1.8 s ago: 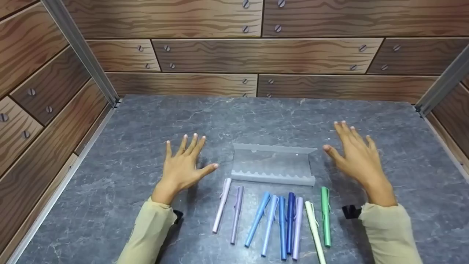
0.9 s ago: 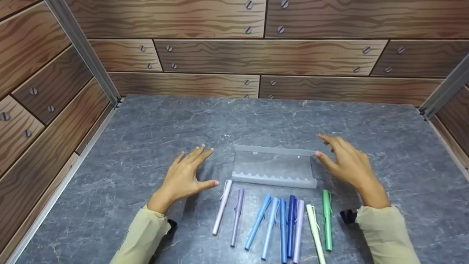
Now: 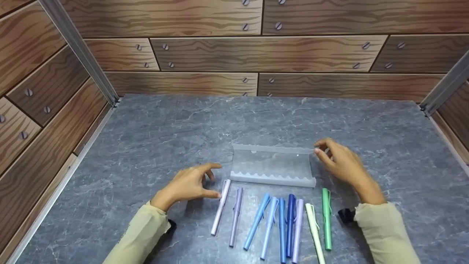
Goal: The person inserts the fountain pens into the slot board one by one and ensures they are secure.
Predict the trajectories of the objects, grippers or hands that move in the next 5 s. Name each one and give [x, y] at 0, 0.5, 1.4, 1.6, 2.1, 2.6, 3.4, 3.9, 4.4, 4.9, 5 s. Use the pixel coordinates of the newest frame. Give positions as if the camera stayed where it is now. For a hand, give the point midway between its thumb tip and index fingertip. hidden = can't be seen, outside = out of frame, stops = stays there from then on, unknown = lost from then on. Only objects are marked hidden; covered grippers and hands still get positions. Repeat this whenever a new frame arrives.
pale pink fountain pen: [221, 208] [221, 208] [220, 207] [220, 207] [221, 207] [218, 204] [222, 189] [227, 179] [228, 166] [231, 155] [232, 154]
left hand: [229, 183] [231, 189] [231, 193] [231, 193] [232, 193] [227, 190] [229, 176] [232, 164] [234, 153] [237, 145] [237, 144]

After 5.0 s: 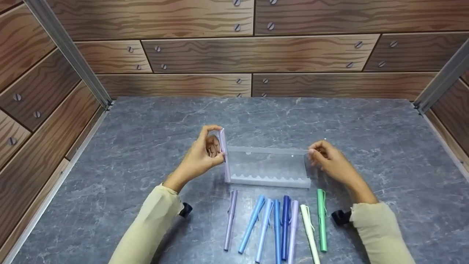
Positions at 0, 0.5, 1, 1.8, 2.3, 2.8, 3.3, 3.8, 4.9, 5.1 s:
left hand: [231, 146] [235, 145] [236, 146] [238, 148] [239, 147] [236, 146] [237, 166] [240, 185] [243, 196] [243, 197]

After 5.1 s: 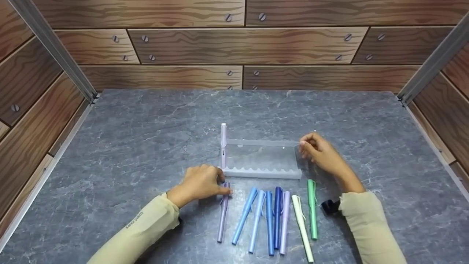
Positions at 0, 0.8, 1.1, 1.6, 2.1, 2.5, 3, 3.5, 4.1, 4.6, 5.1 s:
purple fountain pen: [224, 212] [223, 212] [223, 212] [216, 211] [215, 212] [216, 212] [221, 202] [223, 186] [222, 169] [221, 159] [226, 150]
left hand: [235, 189] [237, 191] [238, 192] [238, 192] [236, 193] [236, 192] [236, 180] [235, 165] [232, 151] [229, 143] [232, 137]

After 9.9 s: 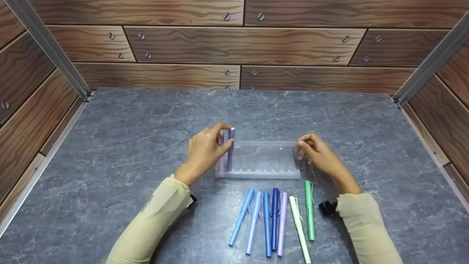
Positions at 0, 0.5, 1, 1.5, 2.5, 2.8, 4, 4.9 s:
left hand: [239, 138] [241, 140] [241, 138] [242, 137] [241, 137] [245, 146] [261, 188] [261, 197]

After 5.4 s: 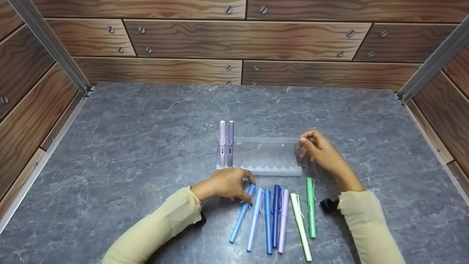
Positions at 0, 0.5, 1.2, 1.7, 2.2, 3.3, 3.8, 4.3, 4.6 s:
sky blue fountain pen: [243, 213] [243, 213] [239, 216] [240, 216] [238, 215] [239, 196] [240, 174] [242, 163] [242, 159]
left hand: [260, 196] [261, 196] [258, 197] [260, 198] [259, 197] [258, 178] [255, 157] [254, 146] [253, 142]

